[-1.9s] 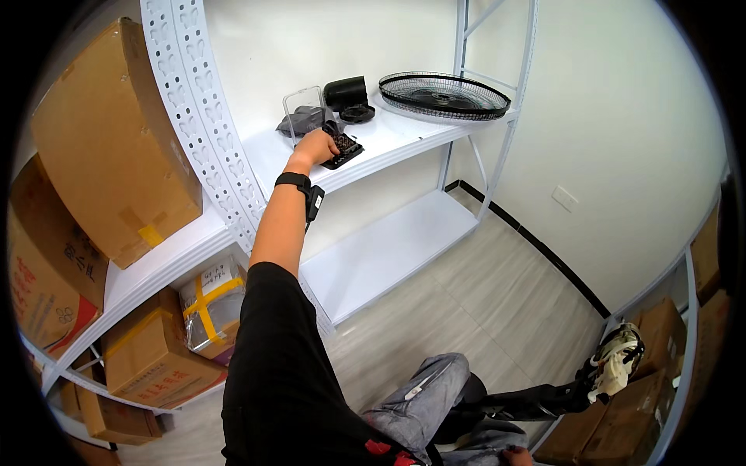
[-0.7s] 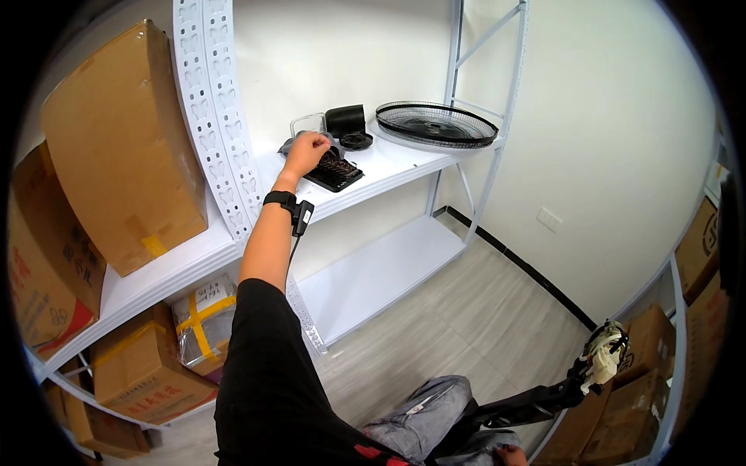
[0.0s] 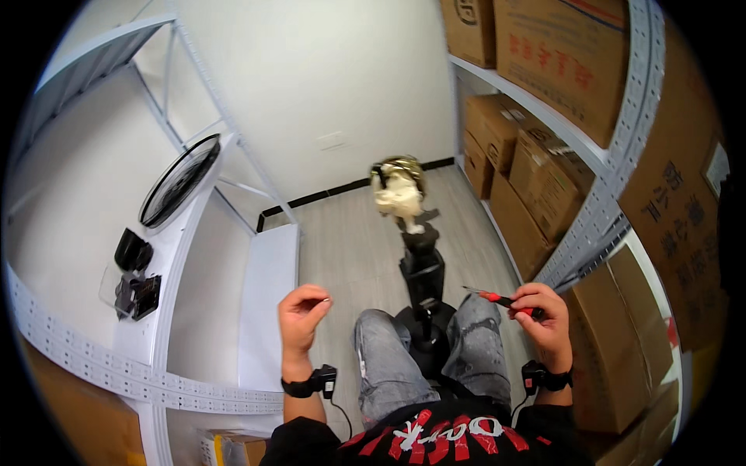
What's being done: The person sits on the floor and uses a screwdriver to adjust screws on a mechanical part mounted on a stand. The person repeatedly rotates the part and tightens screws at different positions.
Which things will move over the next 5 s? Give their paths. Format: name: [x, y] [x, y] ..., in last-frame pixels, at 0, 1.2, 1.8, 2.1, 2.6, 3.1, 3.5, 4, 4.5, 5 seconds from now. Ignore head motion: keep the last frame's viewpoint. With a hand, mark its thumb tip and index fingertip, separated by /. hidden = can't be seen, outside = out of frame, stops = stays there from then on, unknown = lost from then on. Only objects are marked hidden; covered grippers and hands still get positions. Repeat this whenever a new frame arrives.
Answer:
red and black screwdriver: [504, 301] [488, 329] [482, 330] [483, 322] [492, 306] [478, 239] [455, 235] [444, 231] [451, 225] [463, 216]
black fan stand with exposed motor: [421, 259] [421, 259] [421, 259] [421, 259] [421, 259] [421, 259] [421, 259] [423, 259] [420, 254] [400, 257]
small screw: [330, 299] [435, 315] [432, 319] [434, 309] [433, 279] [433, 202] [423, 205] hidden hidden hidden
left hand: [326, 304]/[322, 297] [429, 320]/[434, 311] [422, 320]/[430, 317] [428, 309]/[438, 305] [421, 289]/[434, 277] [393, 264]/[382, 243] [403, 271]/[391, 245] [416, 279]/[406, 250] [426, 274]/[406, 244] [392, 205]/[360, 170]
right hand: [516, 316]/[517, 305] [525, 350]/[518, 338] [516, 352]/[513, 336] [518, 344]/[518, 321] [521, 340]/[528, 313] [497, 276]/[505, 255] [466, 271]/[468, 252] [453, 268]/[454, 251] [466, 249]/[467, 237] [480, 233]/[488, 218]

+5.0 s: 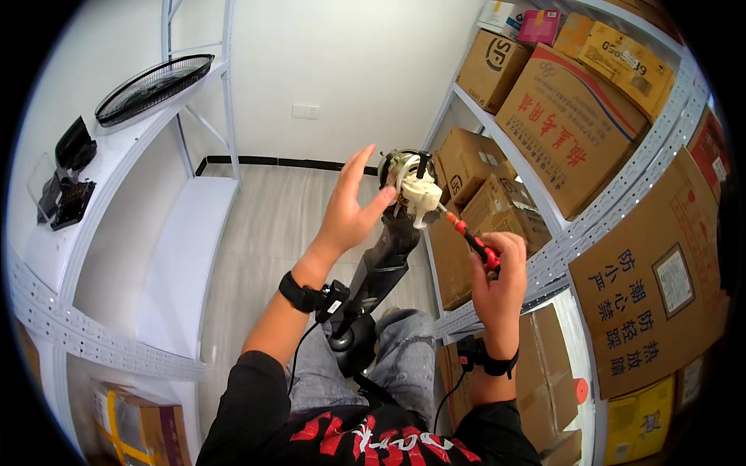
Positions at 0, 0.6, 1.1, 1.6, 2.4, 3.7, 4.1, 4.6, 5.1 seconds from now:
red and black screwdriver: [463, 228] [458, 231] [451, 234] [452, 230] [432, 233] [439, 244] [433, 233] [435, 232] [436, 224]
black fan stand with exposed motor: [393, 247] [405, 252] [418, 254] [418, 252] [415, 256] stops
left hand: [394, 194]/[370, 148] [423, 177]/[404, 146] [414, 175]/[401, 139] [414, 174]/[403, 141] [407, 173]/[399, 140] stops
right hand: [472, 249]/[485, 238] [462, 260]/[474, 246] [458, 262]/[461, 251] [441, 261]/[456, 251] [421, 280]/[427, 261] [419, 261]/[441, 243] [423, 269]/[431, 249] stops

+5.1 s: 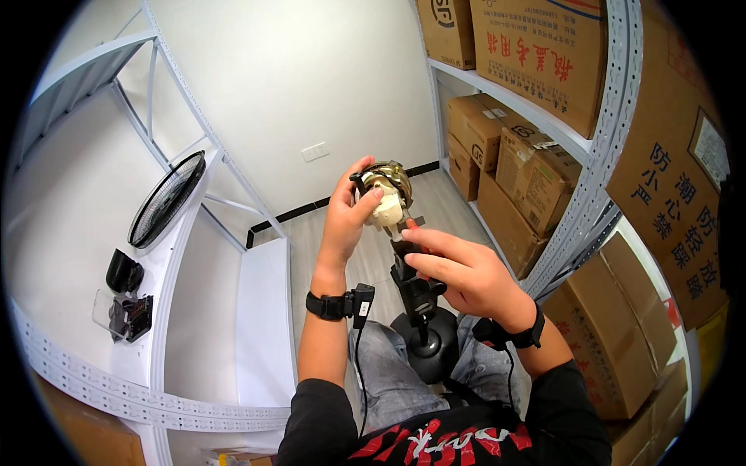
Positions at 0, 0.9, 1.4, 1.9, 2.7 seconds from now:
left hand: [379, 188]/[370, 159] [372, 188]/[355, 148] [377, 200]/[371, 164] [398, 206]/[373, 165] [394, 203]/[372, 166]
right hand: [425, 275]/[411, 255] [415, 281]/[404, 262] [422, 286]/[419, 264] [428, 281]/[424, 266] [431, 280]/[435, 261]

